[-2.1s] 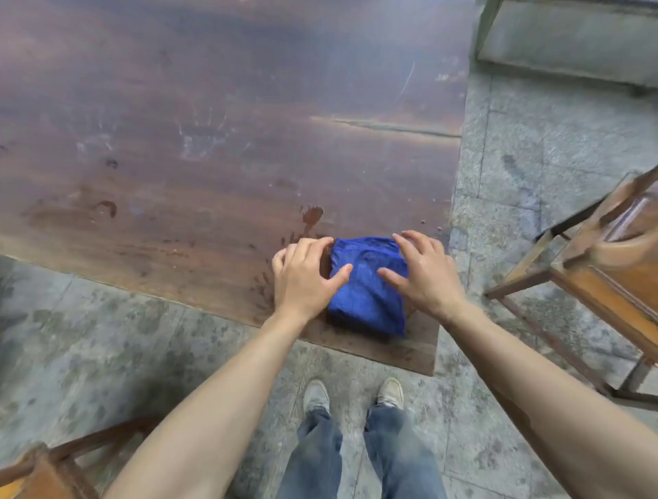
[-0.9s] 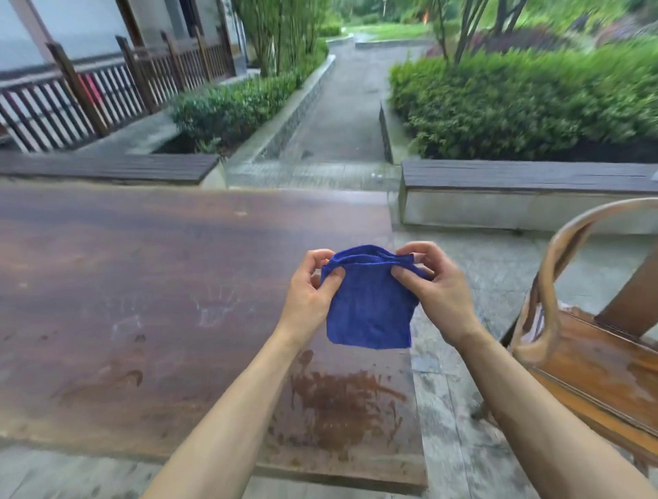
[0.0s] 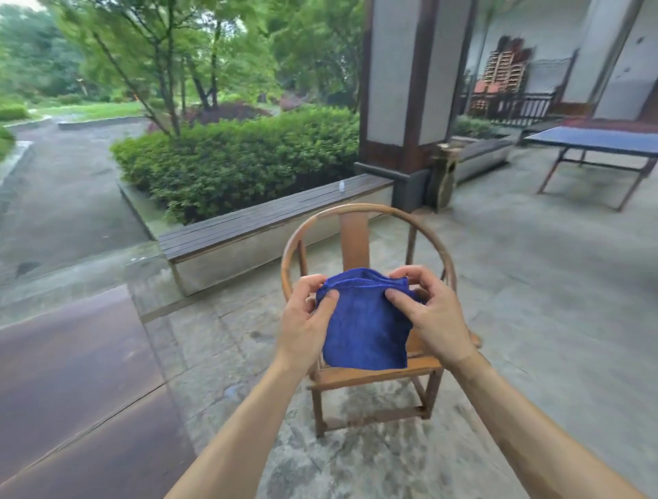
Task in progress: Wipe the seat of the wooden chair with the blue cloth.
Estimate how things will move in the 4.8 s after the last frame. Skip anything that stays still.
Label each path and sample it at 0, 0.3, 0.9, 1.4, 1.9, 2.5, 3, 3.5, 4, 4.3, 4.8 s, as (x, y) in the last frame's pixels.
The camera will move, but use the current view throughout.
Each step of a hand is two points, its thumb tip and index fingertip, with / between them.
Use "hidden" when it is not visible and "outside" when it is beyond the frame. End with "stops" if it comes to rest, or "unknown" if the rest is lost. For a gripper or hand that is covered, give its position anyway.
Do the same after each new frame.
blue cloth: (366, 320) (427, 294) (382, 240) (358, 243) (357, 346) (352, 360) (330, 304) (340, 363) (372, 310) (380, 332) (378, 367)
left hand: (342, 290)/(338, 282) (394, 269)/(402, 261) (364, 224)/(366, 218) (342, 234)/(344, 229) (340, 339)/(339, 336) (365, 368)/(356, 351) (339, 306)/(332, 299) (356, 369)/(342, 360) (388, 316)/(381, 306) (382, 340)/(388, 330) (395, 372)/(390, 356)
right hand: (390, 291)/(394, 279) (444, 268)/(448, 258) (395, 225)/(396, 219) (366, 233)/(367, 227) (360, 336)/(359, 331) (384, 320)/(386, 314) (386, 320)/(388, 314) (386, 320)/(387, 314) (388, 316)/(392, 307) (390, 314)/(394, 306) (400, 310)/(402, 304)

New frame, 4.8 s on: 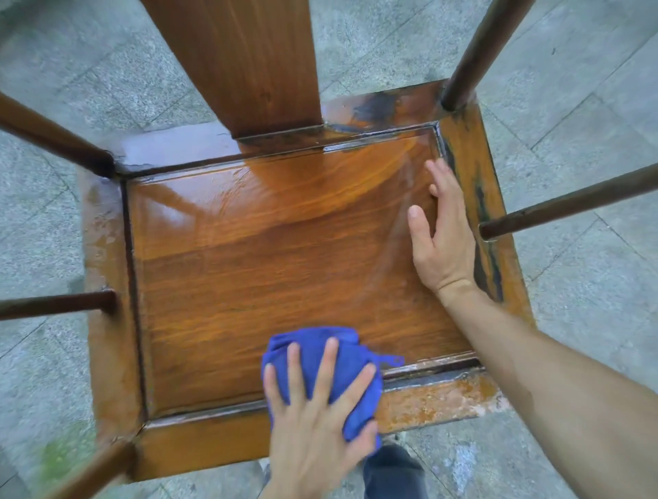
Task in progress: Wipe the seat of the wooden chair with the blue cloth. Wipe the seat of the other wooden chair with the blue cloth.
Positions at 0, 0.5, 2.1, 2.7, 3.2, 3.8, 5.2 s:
blue cloth: (323, 381) (376, 105) (422, 206) (358, 356) (349, 383) hidden hidden
left hand: (368, 415)/(362, 353) (412, 112)/(402, 81) (423, 223)/(439, 192) (393, 403)/(395, 350) (321, 388)/(303, 354) unknown
right hand: (422, 200)/(435, 165) (424, 198)/(442, 164) (451, 262)/(456, 234) (407, 283)/(414, 249) (365, 381)/(372, 327) unknown

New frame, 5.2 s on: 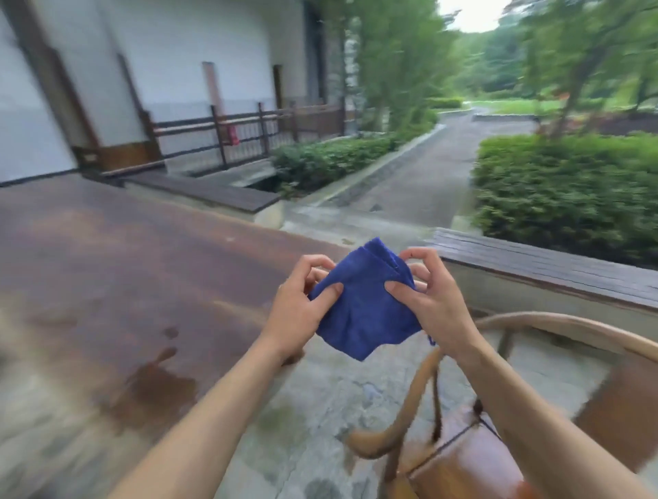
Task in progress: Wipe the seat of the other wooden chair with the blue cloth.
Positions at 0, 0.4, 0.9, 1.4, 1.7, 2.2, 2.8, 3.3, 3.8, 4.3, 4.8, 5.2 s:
blue cloth: (367, 300) outside hidden outside outside outside outside outside outside outside outside outside
left hand: (325, 292)/(323, 277) outside unknown
right hand: (376, 291)/(384, 266) outside unknown

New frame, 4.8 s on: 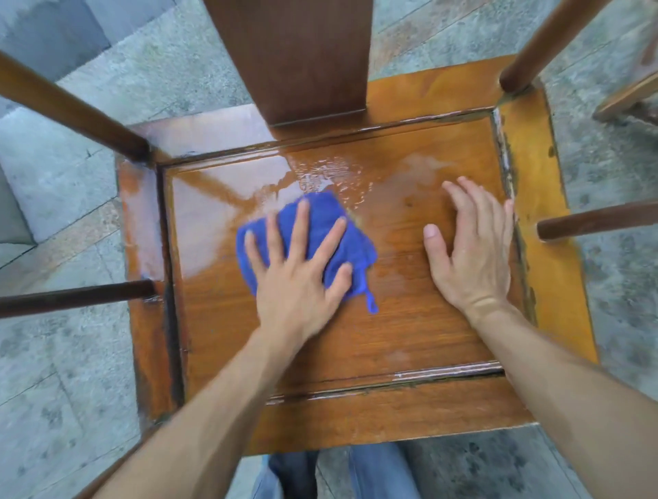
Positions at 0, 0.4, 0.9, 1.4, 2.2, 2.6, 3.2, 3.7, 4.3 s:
blue cloth: (306, 249) (436, 86) (258, 362) (447, 112) (288, 297) (456, 150) (459, 142) (277, 366) (548, 338)
left hand: (352, 257)/(346, 214) (455, 100)/(465, 64) (296, 387)/(289, 347) (476, 126)/(477, 92) (324, 338)/(316, 296) (479, 195)/(486, 153) (433, 184)/(455, 148) (306, 413)/(303, 362) (535, 386)/(557, 345)
right hand: (435, 223)/(453, 184) (437, 222)/(468, 175) (439, 222)/(470, 177) (490, 239)/(509, 207) (482, 237)/(507, 204) (487, 237)/(519, 205) (482, 239)/(514, 204) (453, 242)/(464, 208) (454, 186)/(442, 162)

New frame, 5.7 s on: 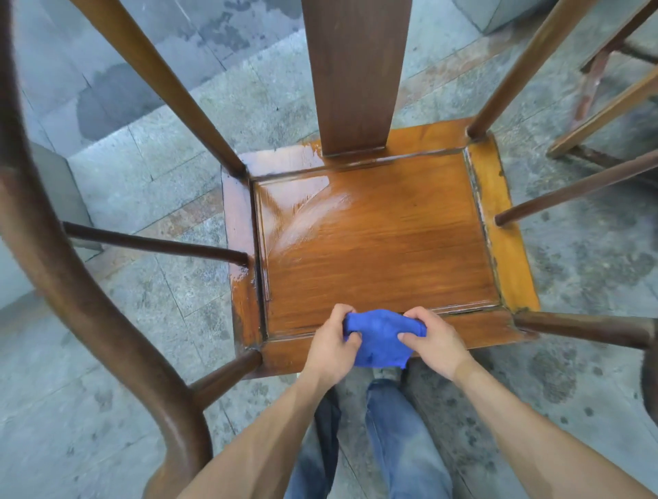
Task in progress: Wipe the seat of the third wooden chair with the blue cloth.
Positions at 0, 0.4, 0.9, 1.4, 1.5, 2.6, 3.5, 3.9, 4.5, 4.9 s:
blue cloth: (382, 337) (554, 189) hidden hidden hidden hidden hidden outside outside outside
left hand: (353, 334)/(358, 319) (432, 161)/(477, 61) unknown
right hand: (403, 338)/(400, 329) (638, 185)/outside unknown

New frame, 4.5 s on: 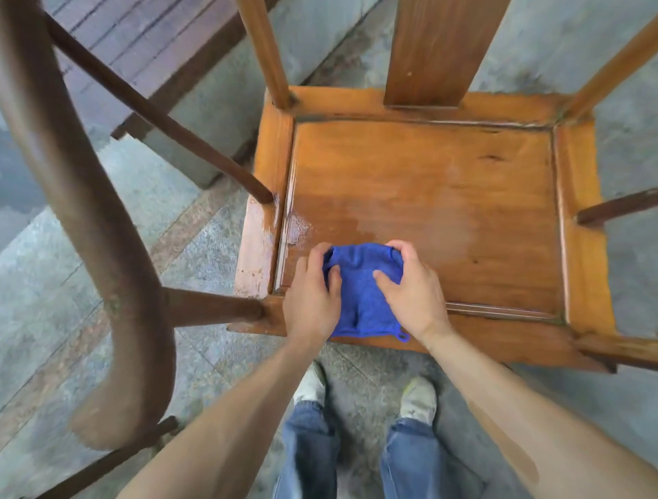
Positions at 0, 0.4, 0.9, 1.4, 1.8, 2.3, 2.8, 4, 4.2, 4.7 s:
blue cloth: (364, 290) (363, 291) (340, 104) (339, 221) (376, 281) (511, 109) (350, 285) (358, 172) (306, 223) (539, 317)
left hand: (334, 266)/(332, 245) (380, 310)/(382, 276) (355, 110)/(355, 88) (355, 251)/(355, 221) (401, 302)/(406, 266) (531, 108)/(532, 86) (365, 319)/(372, 293) (366, 201)/(367, 176) (336, 240)/(323, 213) (547, 346)/(558, 324)
right hand: (376, 272)/(384, 246) (437, 196)/(445, 174) (457, 187)/(462, 164) (468, 187)/(472, 167) (511, 211)/(512, 195) (510, 211)/(524, 187) (517, 208)/(530, 185) (556, 234)/(565, 223) (542, 234)/(552, 219) (550, 219)/(545, 202)

